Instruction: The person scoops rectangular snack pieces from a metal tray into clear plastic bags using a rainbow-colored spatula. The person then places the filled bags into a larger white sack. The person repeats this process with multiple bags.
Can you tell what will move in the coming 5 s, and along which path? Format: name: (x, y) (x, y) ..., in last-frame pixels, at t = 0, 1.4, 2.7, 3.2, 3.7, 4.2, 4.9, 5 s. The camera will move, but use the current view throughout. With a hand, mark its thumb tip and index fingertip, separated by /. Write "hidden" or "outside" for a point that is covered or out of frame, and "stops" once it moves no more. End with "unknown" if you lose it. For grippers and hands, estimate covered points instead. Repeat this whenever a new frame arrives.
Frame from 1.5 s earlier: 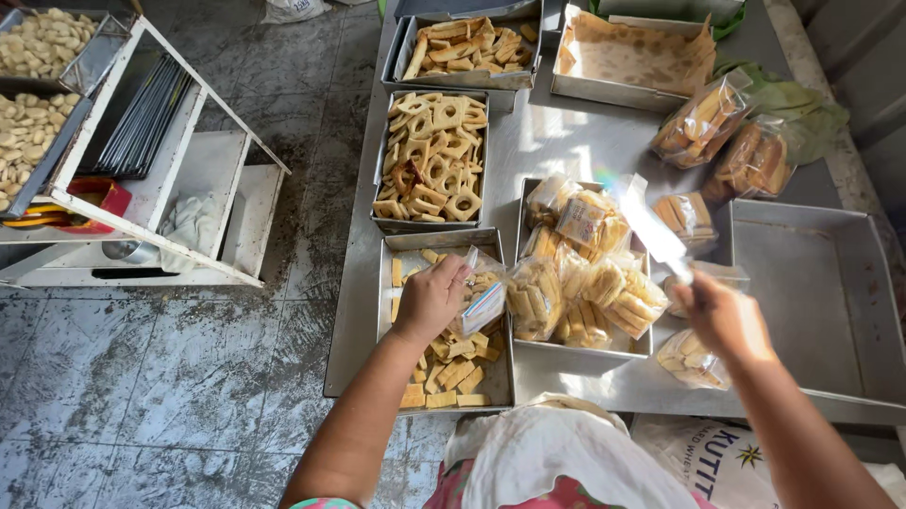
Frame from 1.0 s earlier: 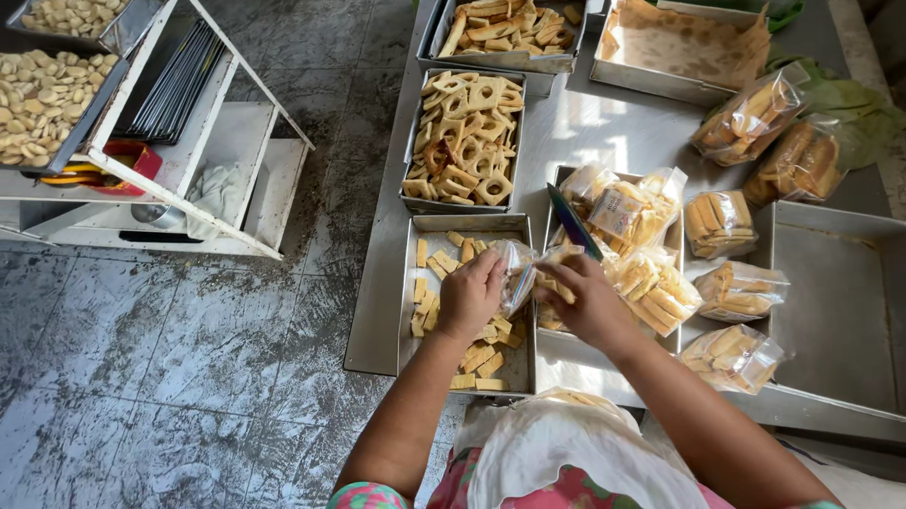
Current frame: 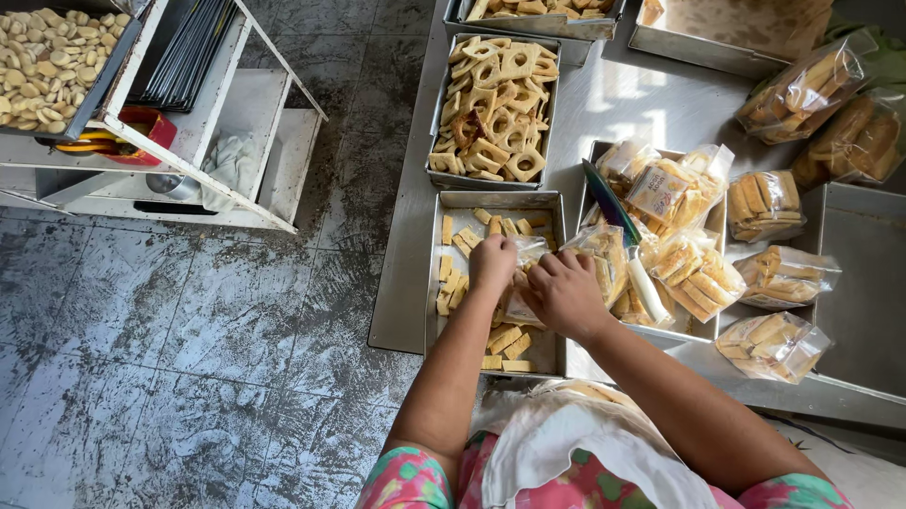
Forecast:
clear bag of biscuits: (521, 280) (490, 278) (497, 267) (500, 294) (725, 390) outside hidden hidden
left hand: (511, 238)/(507, 248) (486, 249)/(474, 257) (453, 269)/(475, 276) (447, 277)/(470, 281) (696, 417)/(709, 374) (821, 504)/(832, 458) (526, 320)/(518, 300) (533, 321)/(527, 289)
right hand: (525, 292)/(536, 282) (502, 288)/(496, 271) (546, 225)/(535, 232) (552, 257)/(544, 263) (760, 431)/(775, 443) outside (658, 331)/(663, 304) (644, 313)/(655, 285)

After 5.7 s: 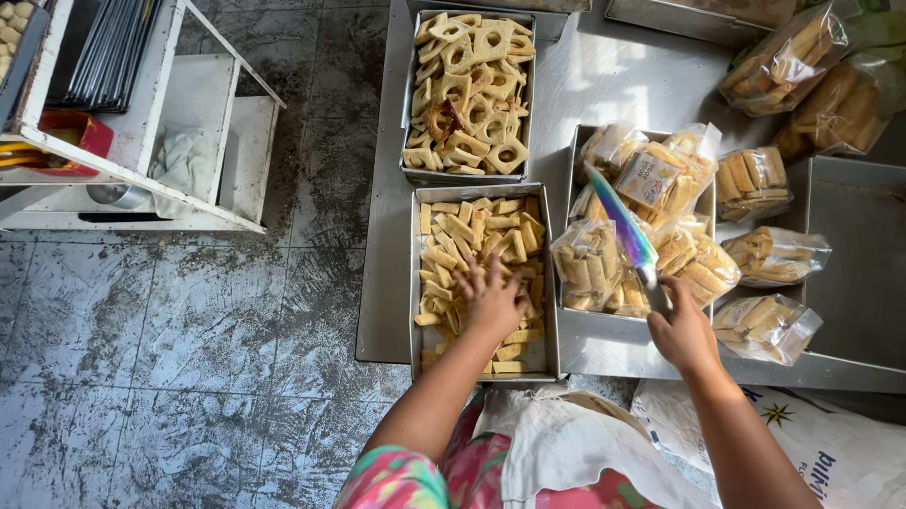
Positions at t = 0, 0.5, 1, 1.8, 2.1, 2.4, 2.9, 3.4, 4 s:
rainbow-bladed knife with white handle: (633, 240) (677, 300) (677, 323) (627, 264) (733, 213) (605, 238) (582, 249) stops
clear bag of biscuits: (587, 263) (587, 263) (589, 265) (621, 283) (534, 283) (511, 280) (514, 297) (508, 292) (479, 297)
left hand: (527, 305)/(520, 273) (565, 257)/(540, 246) (584, 235)/(567, 243) (643, 297)/(626, 294) (535, 280)/(529, 271) (498, 282)/(490, 285) (504, 293)/(500, 300) (491, 264)/(493, 281) (452, 274)/(457, 287)
right hand: (655, 316)/(666, 280) (701, 372)/(709, 358) (723, 399)/(735, 374) (680, 326)/(689, 297) (766, 277)/(776, 282) (622, 303)/(632, 269) (514, 308)/(518, 294) (520, 318)/(530, 316) (541, 337)/(546, 332)

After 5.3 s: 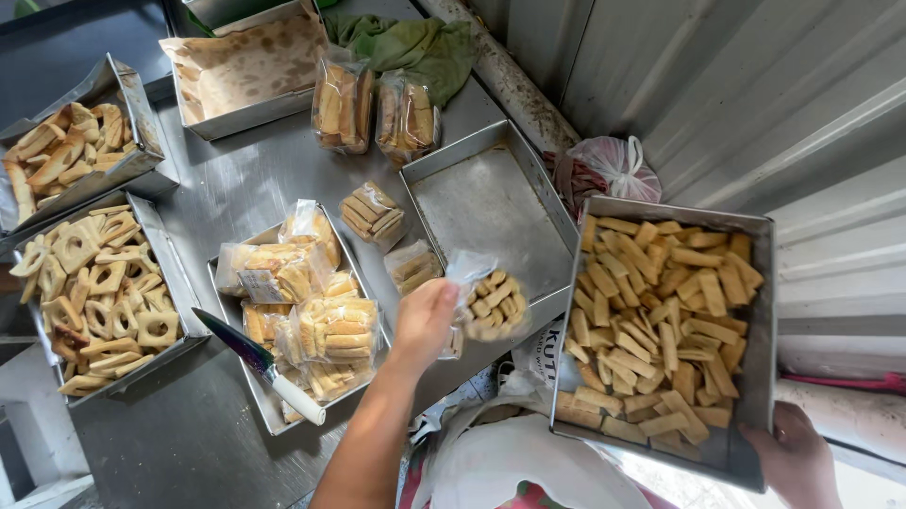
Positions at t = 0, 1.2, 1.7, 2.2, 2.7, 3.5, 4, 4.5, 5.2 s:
metal tray of rectangular biscuits: (662, 336) (649, 350) (551, 283) (511, 282) stops
clear bag of biscuits: (488, 298) (525, 231) (480, 212) (482, 286) (480, 301) (508, 313) (514, 311) (519, 321) (525, 304)
empty metal tray: (491, 219) (465, 153) (445, 146) stops
left hand: (451, 290)/(452, 297) (496, 223)/(494, 225) (442, 208)/(448, 207) (465, 275)/(464, 276) (479, 281)/(474, 290) (507, 271)/(498, 277) (509, 293)/(520, 286) (526, 291)/(522, 283) (477, 275)/(483, 286)
right hand: (749, 428)/(756, 415) (712, 435)/(719, 429) (576, 362)/(587, 368) (487, 325)/(499, 296) (480, 314)/(476, 301) (523, 312)/(529, 308) (536, 300)/(533, 291) (535, 277)/(533, 269) (552, 255)/(551, 263)

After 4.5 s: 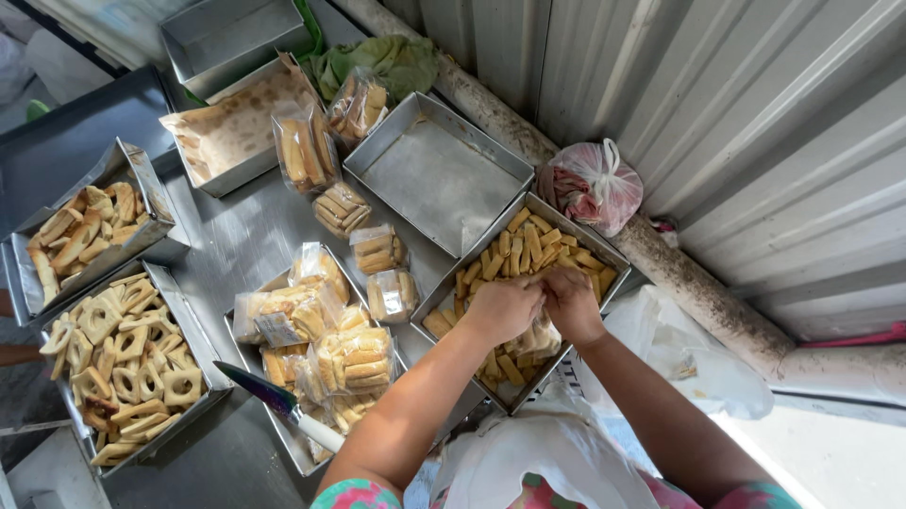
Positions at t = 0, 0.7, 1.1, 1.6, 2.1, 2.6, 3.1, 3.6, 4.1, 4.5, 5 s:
rainbow-bladed knife with white handle: (283, 403) (283, 403) (283, 403) (283, 403) (283, 403) (283, 403) (283, 403) (283, 403) (267, 404) (365, 342) (495, 311)
clear bag of biscuits: (535, 328) (539, 310) (512, 311) (517, 306) (529, 260) (589, 268) (694, 354) hidden hidden hidden hidden
left hand: (538, 297)/(533, 290) (488, 287)/(495, 298) (463, 273)/(470, 277) (480, 264)/(487, 262) (461, 229)/(474, 232) (534, 243)/(540, 237) (548, 332)/(557, 309) (494, 373)/(491, 349) (302, 421)/(256, 425) (355, 393)/(335, 371) (302, 371)/(295, 356)
right hand: (544, 281)/(542, 275) (559, 256)/(560, 264) (559, 284)/(531, 296) (519, 339)/(528, 320) (571, 249)/(566, 241) (661, 320)/(664, 315) (694, 371)/(707, 369) (612, 318)/(618, 306) (471, 374)/(462, 360) (406, 415)/(386, 370) (514, 375)/(511, 362)

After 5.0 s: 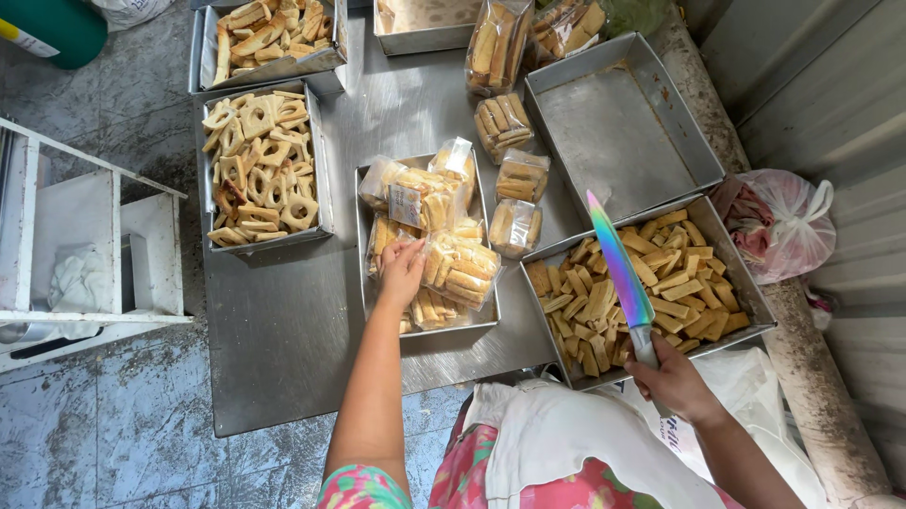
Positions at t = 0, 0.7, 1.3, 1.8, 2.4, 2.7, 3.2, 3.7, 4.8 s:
rainbow-bladed knife with white handle: (630, 297) (585, 320) (578, 313) (556, 267) (460, 272) (441, 286) (457, 248) (438, 266) (438, 266)
clear labelled bag of biscuits: (456, 267) (464, 275) (481, 246) (513, 233) (436, 294) (440, 322) (445, 313) (507, 244) (667, 277)
left hand: (423, 259)/(422, 243) (445, 251)/(447, 245) (501, 224)/(489, 228) (535, 250)/(524, 254) (425, 298)/(418, 303) (426, 332)/(420, 334) (394, 322)/(392, 324) (499, 245)/(494, 251) (691, 233)/(676, 246)
right hand: (626, 364)/(627, 351) (612, 382)/(616, 352) (602, 374)/(613, 343) (578, 330)/(593, 300) (485, 329)/(487, 298) (469, 339)/(469, 309) (480, 300)/(472, 266) (522, 277)/(524, 252) (676, 288)/(691, 291)

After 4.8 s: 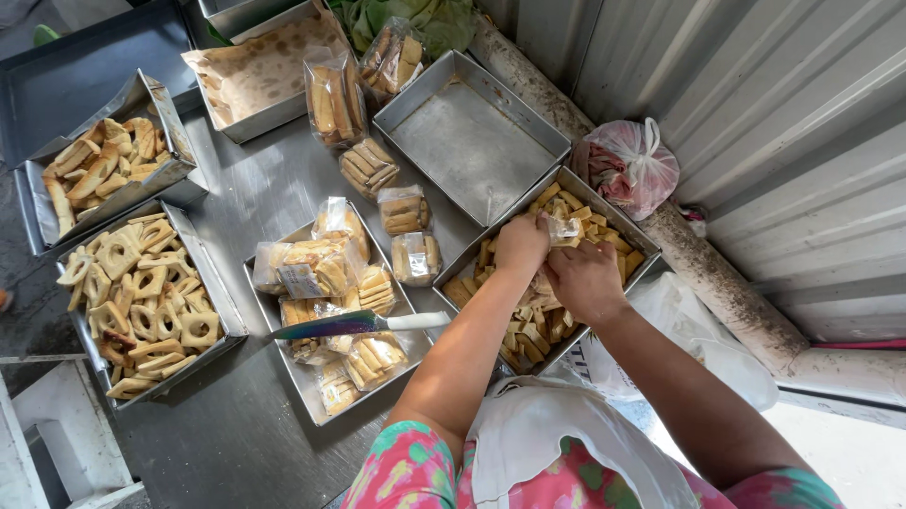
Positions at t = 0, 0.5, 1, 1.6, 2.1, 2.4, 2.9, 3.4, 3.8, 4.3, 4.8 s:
clear labelled bag of biscuits: (552, 254) (544, 282) (542, 296) (547, 296) (536, 311) (534, 317) (524, 284) (548, 246) (681, 283) (687, 356) hidden
left hand: (543, 215)/(539, 229) (501, 207)/(502, 221) (489, 246)/(484, 243) (546, 290)/(541, 285) (514, 299)/(508, 297) (496, 308)/(490, 308) (463, 274)/(467, 278) (486, 237)/(482, 240) (680, 268)/(684, 249) (579, 302)/(575, 260) (551, 324)/(547, 291)
right hand: (545, 268)/(558, 266) (582, 277)/(594, 286) (583, 273)/(589, 259) (559, 291)/(558, 278) (543, 281)/(542, 275) (549, 272)/(550, 272) (564, 263)/(552, 261) (607, 237)/(576, 217) (687, 294)/(701, 259) (683, 367)/(702, 337) (565, 304)/(554, 277)

